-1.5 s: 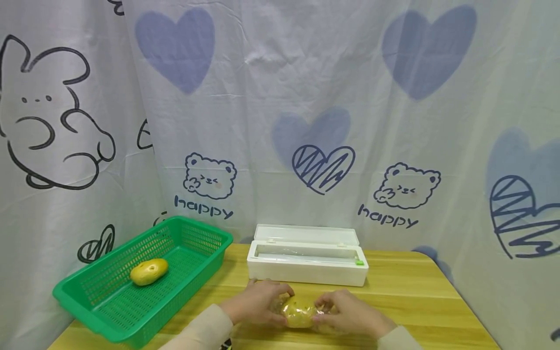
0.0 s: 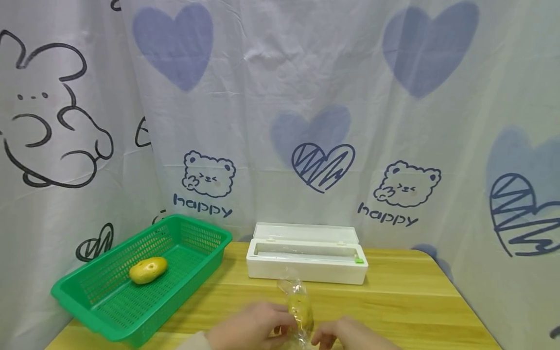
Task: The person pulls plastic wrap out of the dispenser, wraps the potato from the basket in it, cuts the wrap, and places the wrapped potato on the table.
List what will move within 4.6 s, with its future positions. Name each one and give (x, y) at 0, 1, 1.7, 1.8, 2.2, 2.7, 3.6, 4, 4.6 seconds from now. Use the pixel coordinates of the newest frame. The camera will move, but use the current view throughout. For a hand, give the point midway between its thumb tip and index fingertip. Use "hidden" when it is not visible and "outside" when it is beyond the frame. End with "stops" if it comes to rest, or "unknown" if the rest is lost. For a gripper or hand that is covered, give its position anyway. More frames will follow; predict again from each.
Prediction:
left hand: (292, 327) (291, 349) (289, 329) (289, 325) (290, 313) (289, 303) (292, 305) stops
right hand: (311, 344) outside (302, 329) (302, 326) (301, 313) (300, 304) stops

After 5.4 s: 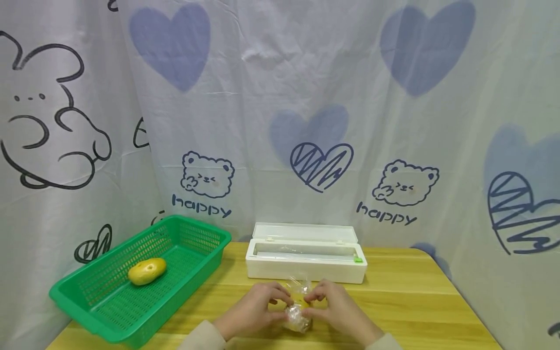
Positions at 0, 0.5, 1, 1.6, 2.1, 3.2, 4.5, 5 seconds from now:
left hand: (290, 304) (285, 302) (291, 299) (293, 295) (291, 297) (294, 346) (295, 322) (292, 312)
right hand: (299, 301) (303, 302) (307, 304) (303, 312) (307, 320) outside (306, 321) (305, 317)

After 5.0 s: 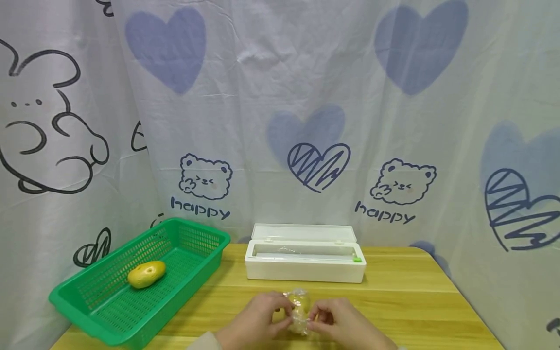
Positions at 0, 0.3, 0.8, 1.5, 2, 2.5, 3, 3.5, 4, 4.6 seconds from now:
left hand: (291, 312) (289, 308) (291, 303) (291, 298) (292, 296) (292, 293) (296, 288) (294, 291) stops
right hand: (304, 318) (303, 318) (300, 305) (299, 301) (300, 297) (297, 298) (299, 292) (294, 290) (295, 296) (297, 298)

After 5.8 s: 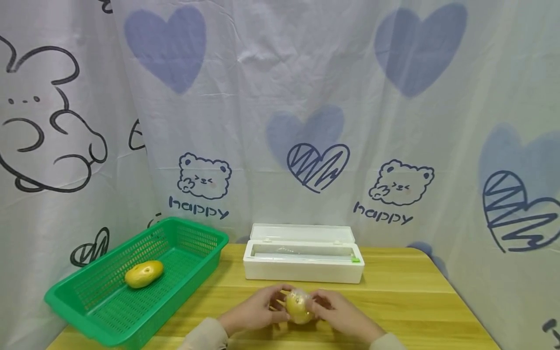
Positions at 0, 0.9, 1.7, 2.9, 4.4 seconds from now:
right hand: (301, 296) (306, 294) (299, 305) (300, 309) (298, 302)

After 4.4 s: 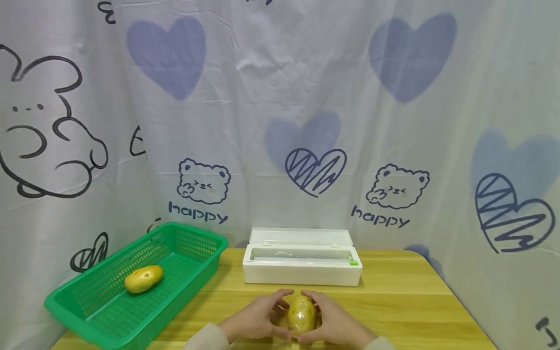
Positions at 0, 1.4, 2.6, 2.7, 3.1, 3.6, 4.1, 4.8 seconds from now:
potato in plastic wrap: (302, 315) (378, 283) (376, 282) (370, 281) stops
left hand: (291, 306) (283, 304) (282, 301) (282, 299) (279, 282) (272, 250) (277, 245) (286, 249)
right hand: (297, 305) (371, 275) (370, 272) (370, 270) (368, 264) (361, 257) (346, 251) (340, 252)

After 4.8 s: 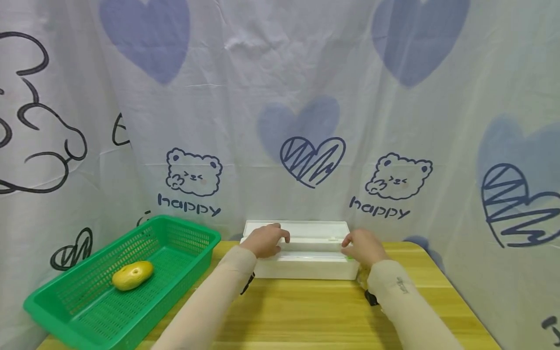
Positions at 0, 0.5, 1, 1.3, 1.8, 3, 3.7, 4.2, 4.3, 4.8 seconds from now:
left hand: (282, 243) (279, 248) (277, 245) (278, 244) (278, 246) (252, 247) (249, 245) (249, 244) stops

